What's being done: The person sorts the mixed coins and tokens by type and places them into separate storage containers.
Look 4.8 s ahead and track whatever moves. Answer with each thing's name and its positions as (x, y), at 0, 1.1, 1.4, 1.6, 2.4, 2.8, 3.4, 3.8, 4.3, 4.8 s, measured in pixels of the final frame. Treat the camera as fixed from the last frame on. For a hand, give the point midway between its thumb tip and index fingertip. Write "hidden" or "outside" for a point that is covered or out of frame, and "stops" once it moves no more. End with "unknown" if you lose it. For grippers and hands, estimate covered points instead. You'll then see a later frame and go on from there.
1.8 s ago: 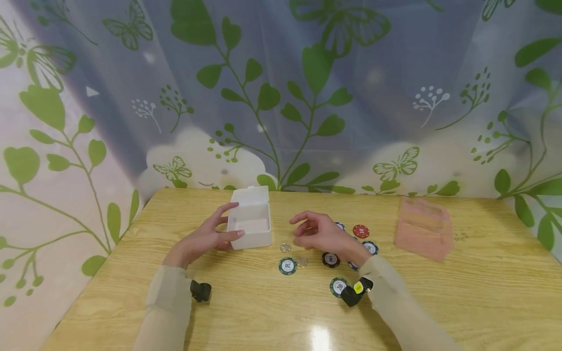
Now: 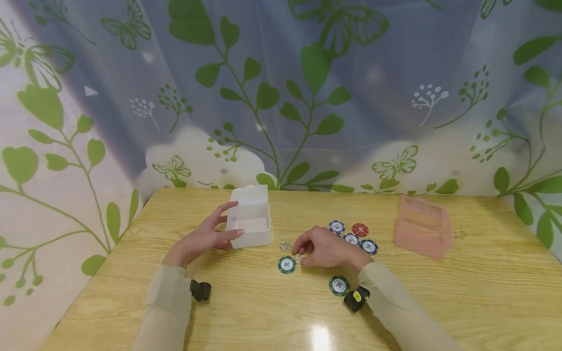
silver coin: (300, 259) (299, 259) (299, 257) (299, 257) (299, 257) (300, 257) (298, 258) (298, 256) (298, 248) (297, 239)
right hand: (299, 256) (295, 255) (295, 256) (296, 256) (296, 256) (297, 255) (298, 256) (298, 255) (298, 246) (296, 236)

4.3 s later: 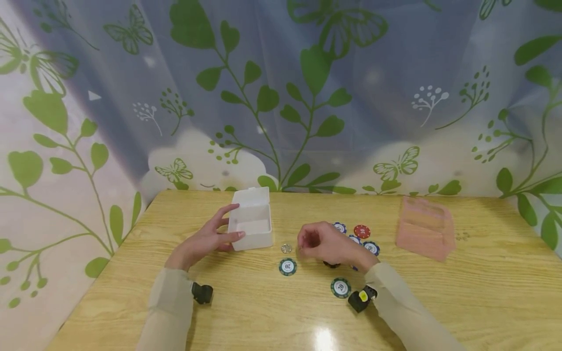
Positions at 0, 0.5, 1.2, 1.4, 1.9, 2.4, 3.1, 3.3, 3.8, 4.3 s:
silver coin: (299, 250) (299, 241) (296, 237) (294, 235) (286, 228) (278, 220) (269, 217) (268, 216) (267, 215) hidden
right hand: (299, 247) (297, 237) (295, 232) (293, 229) (286, 223) (279, 216) (270, 213) (269, 213) (269, 213) (274, 216)

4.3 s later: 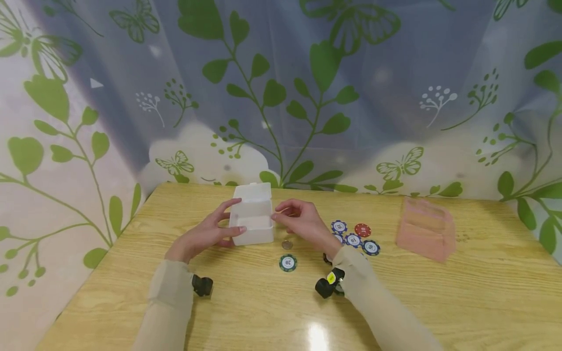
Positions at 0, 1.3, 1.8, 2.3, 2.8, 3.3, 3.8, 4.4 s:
silver coin: (287, 245) (287, 245) (286, 245) (287, 243) (289, 245) (290, 240) (291, 230) (288, 222)
right hand: (275, 212) (283, 234) (282, 237) (285, 242) (288, 243) (290, 238) (290, 226) (288, 218)

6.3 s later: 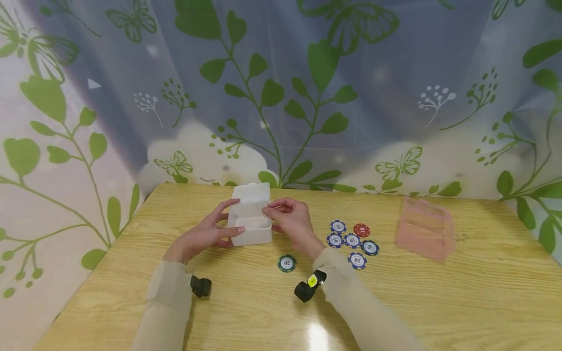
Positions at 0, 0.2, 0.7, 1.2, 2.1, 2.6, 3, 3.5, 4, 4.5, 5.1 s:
right hand: (267, 206) (267, 206) (267, 205) (270, 205) (272, 211) (274, 215) (283, 218) (294, 216) (313, 216) (329, 214) (349, 212)

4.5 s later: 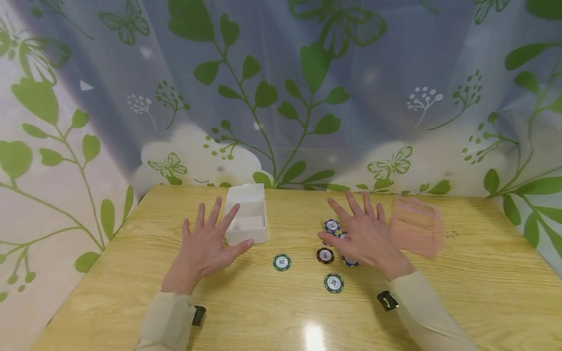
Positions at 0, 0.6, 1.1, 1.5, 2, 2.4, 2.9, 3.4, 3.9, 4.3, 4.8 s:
pink translucent plastic box: (417, 227) (417, 227) (417, 227) (417, 227) (417, 227) (417, 227) (417, 227) (417, 227) (414, 227) (410, 233) (405, 241)
left hand: (246, 220) (246, 223) (255, 222) (264, 221) (275, 221) (280, 217) (294, 218) (310, 233) (326, 259) (332, 270) (336, 277)
right hand: (323, 213) (343, 211) (360, 212) (372, 213) (387, 212) (402, 213) (419, 215) (430, 215) (426, 226) (425, 231) (423, 237)

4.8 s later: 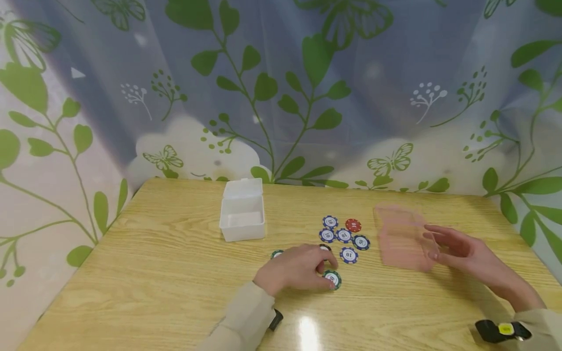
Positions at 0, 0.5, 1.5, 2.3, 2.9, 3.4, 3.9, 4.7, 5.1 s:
green poker chip: (332, 280) (330, 279) (328, 276) (332, 261) (338, 248) (347, 243) (353, 244) (379, 237) (384, 234)
left hand: (334, 274) (330, 277) (330, 269) (332, 256) (338, 243) (345, 237) (351, 238) (374, 231) (379, 228)

